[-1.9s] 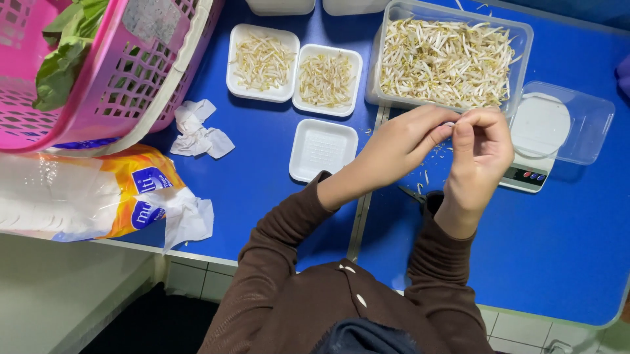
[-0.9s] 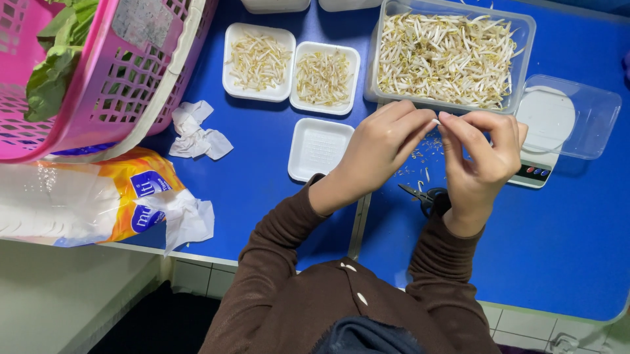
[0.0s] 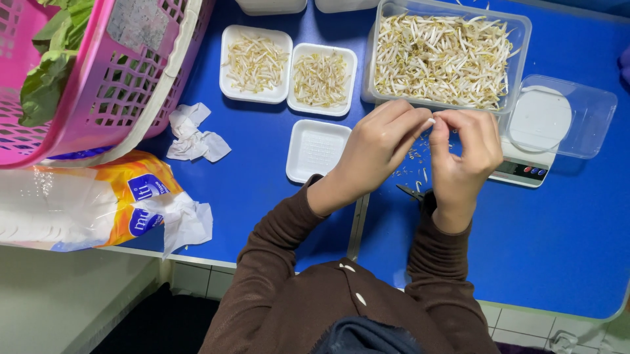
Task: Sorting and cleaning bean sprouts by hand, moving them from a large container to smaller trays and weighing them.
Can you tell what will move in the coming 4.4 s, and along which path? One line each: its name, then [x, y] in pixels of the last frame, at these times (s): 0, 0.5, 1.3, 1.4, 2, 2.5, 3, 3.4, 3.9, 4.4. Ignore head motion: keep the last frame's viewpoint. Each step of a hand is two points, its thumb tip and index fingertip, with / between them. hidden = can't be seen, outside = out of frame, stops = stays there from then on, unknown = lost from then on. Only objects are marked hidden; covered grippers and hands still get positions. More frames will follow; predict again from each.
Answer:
single bean sprout: [431, 121] [431, 123] [546, 87] stops
handful of bean sprouts: hidden hidden hidden hidden hidden [477, 43] [438, 87] [414, 90] [426, 99] [420, 99]
left hand: [427, 123]/[432, 119] [426, 127]/[435, 113] [405, 107]/[414, 87] [405, 107]/[414, 88] [395, 88]/[414, 88] [391, 69]/[407, 62] [421, 56]/[455, 49] [418, 61]/[439, 57] [431, 69]/[458, 69] [417, 70]/[432, 79]
right hand: [440, 112]/[437, 114] [432, 124]/[440, 110] [580, 108]/[588, 95] [538, 91]/[539, 78] [449, 68]/[450, 56] [473, 42]/[468, 35] [437, 80]/[437, 76] [429, 100]/[437, 83] [443, 101]/[448, 85] [453, 87]/[453, 87]

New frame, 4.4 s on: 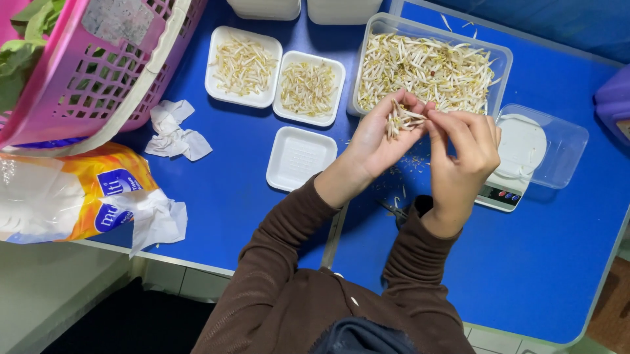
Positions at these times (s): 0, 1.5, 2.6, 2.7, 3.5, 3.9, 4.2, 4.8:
handful of bean sprouts: [403, 119] [392, 117] [383, 109] [384, 110] [386, 115] [381, 116] [383, 111] [388, 121]
left hand: [402, 91]/[415, 101] [398, 89]/[403, 103] [392, 80]/[406, 94] [396, 81]/[418, 88] [393, 88]/[415, 89] [391, 88]/[409, 91] [388, 83]/[410, 90] [388, 83]/[388, 116]
right hand: [430, 114]/[430, 114] [415, 122]/[421, 121] [425, 153]/[424, 151] [423, 151]/[422, 149] [423, 118]/[420, 118] [421, 122]/[421, 127] [424, 146]/[418, 144] [387, 136]/[394, 133]

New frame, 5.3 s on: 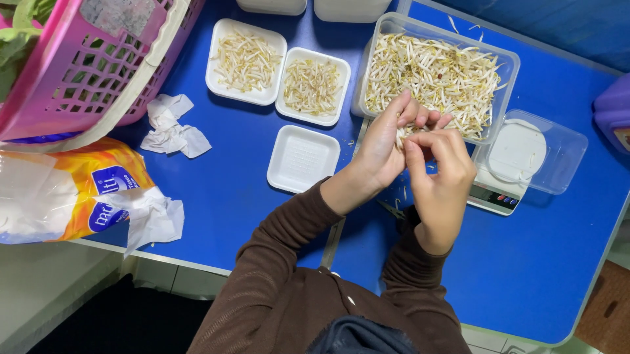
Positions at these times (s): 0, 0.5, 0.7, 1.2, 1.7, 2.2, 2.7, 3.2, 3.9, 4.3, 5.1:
handful of bean sprouts: [405, 135] [399, 122] [400, 125] [405, 128] [404, 126] [450, 129] [577, 129] [531, 165] stops
single bean sprout: hidden hidden hidden hidden hidden hidden hidden hidden hidden [455, 73] [441, 103]
left hand: [405, 91]/[400, 126] [392, 82]/[392, 115] [390, 84]/[392, 117] [393, 85]/[393, 121] [399, 86]/[404, 115] [451, 90]/[495, 99] [583, 102]/[607, 119] [607, 119]/[618, 121] [447, 85]/[455, 89] [445, 76]/[449, 79] [439, 107]/[445, 95]
right hand: [408, 135]/[408, 139] [422, 161]/[421, 164] [421, 146]/[419, 145] [407, 137]/[406, 139] [424, 159]/[425, 161] [532, 195]/[551, 188] outside outside [602, 220]/[607, 222] [567, 171]/[569, 169] [447, 109]/[445, 105]

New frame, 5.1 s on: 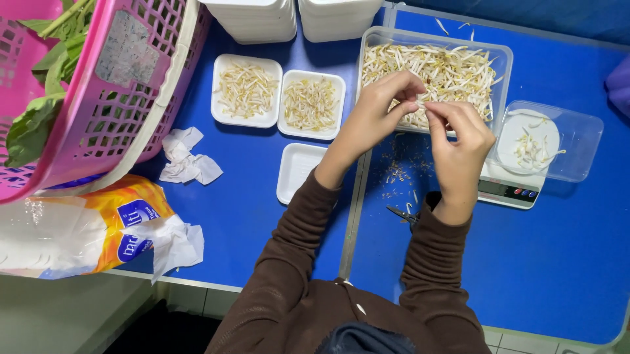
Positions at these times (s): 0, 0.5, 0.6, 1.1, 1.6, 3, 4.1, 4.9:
single bean sprout: [422, 100] [430, 99] [431, 100] [435, 99] [432, 113] hidden hidden hidden
left hand: [422, 104]/[425, 91] [423, 109]/[433, 99] [425, 107]/[436, 96] [427, 114]/[440, 101] [439, 117]/[442, 83] [369, 70]/[376, 59] [427, 117]/[436, 114] [433, 126]/[432, 123]
right hand: [429, 105]/[425, 101] [439, 103]/[434, 102] [437, 106]/[434, 108] [438, 117]/[443, 92] [432, 116]/[440, 114] [436, 78]/[430, 76] [461, 104]/[450, 109] [458, 120]/[460, 119]

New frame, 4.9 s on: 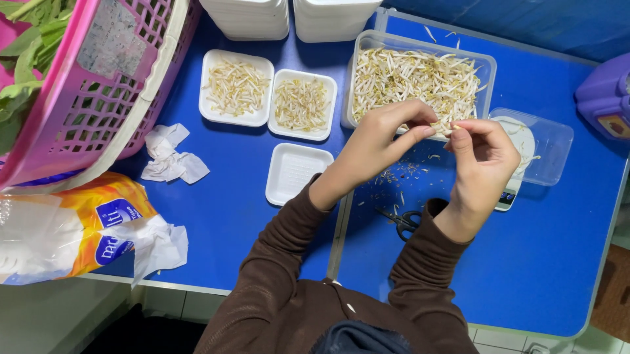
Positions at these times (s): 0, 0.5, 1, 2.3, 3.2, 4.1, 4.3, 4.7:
single bean sprout: hidden hidden [417, 96] [457, 136] [437, 125] [436, 134] [434, 135] [440, 140]
left hand: [433, 129]/[432, 127] [400, 100]/[406, 96] [403, 95]/[413, 92] [440, 134]/[447, 118] [429, 125]/[428, 129] [432, 131]/[416, 140] [430, 130]/[422, 136] [435, 135]/[425, 144]
right hand: [454, 125]/[455, 124] [517, 134]/[522, 121] [427, 100]/[428, 96] [481, 132]/[477, 126] [442, 121]/[438, 121] [441, 134]/[441, 130] stops

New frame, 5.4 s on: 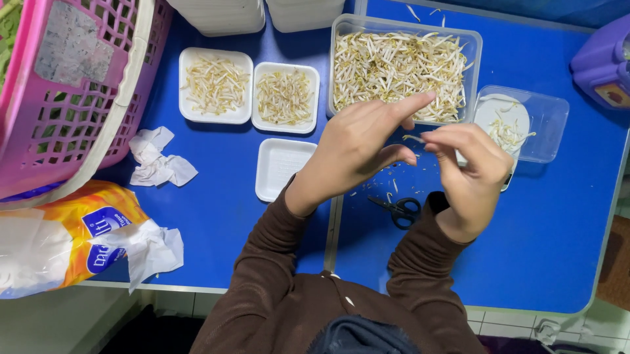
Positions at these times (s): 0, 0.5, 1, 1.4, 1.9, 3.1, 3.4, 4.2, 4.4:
handful of bean sprouts: hidden hidden hidden hidden hidden [375, 90] [370, 100] [386, 107] [379, 121]
left hand: [421, 153]/[426, 99] [398, 123]/[399, 90] [384, 114]/[388, 87] [371, 109]/[375, 87] [305, 71]/[315, 63] [370, 68]/[395, 65] [377, 69]/[399, 63] [382, 74]/[402, 77] [377, 89]/[397, 93]
right hand: [431, 132]/[430, 136] [495, 112]/[496, 102] [396, 72]/[396, 71] [380, 75]/[376, 44] [372, 92]/[371, 61] [372, 89]/[375, 78] [366, 101]/[362, 90] [402, 104]/[400, 98] [429, 151]/[431, 136]

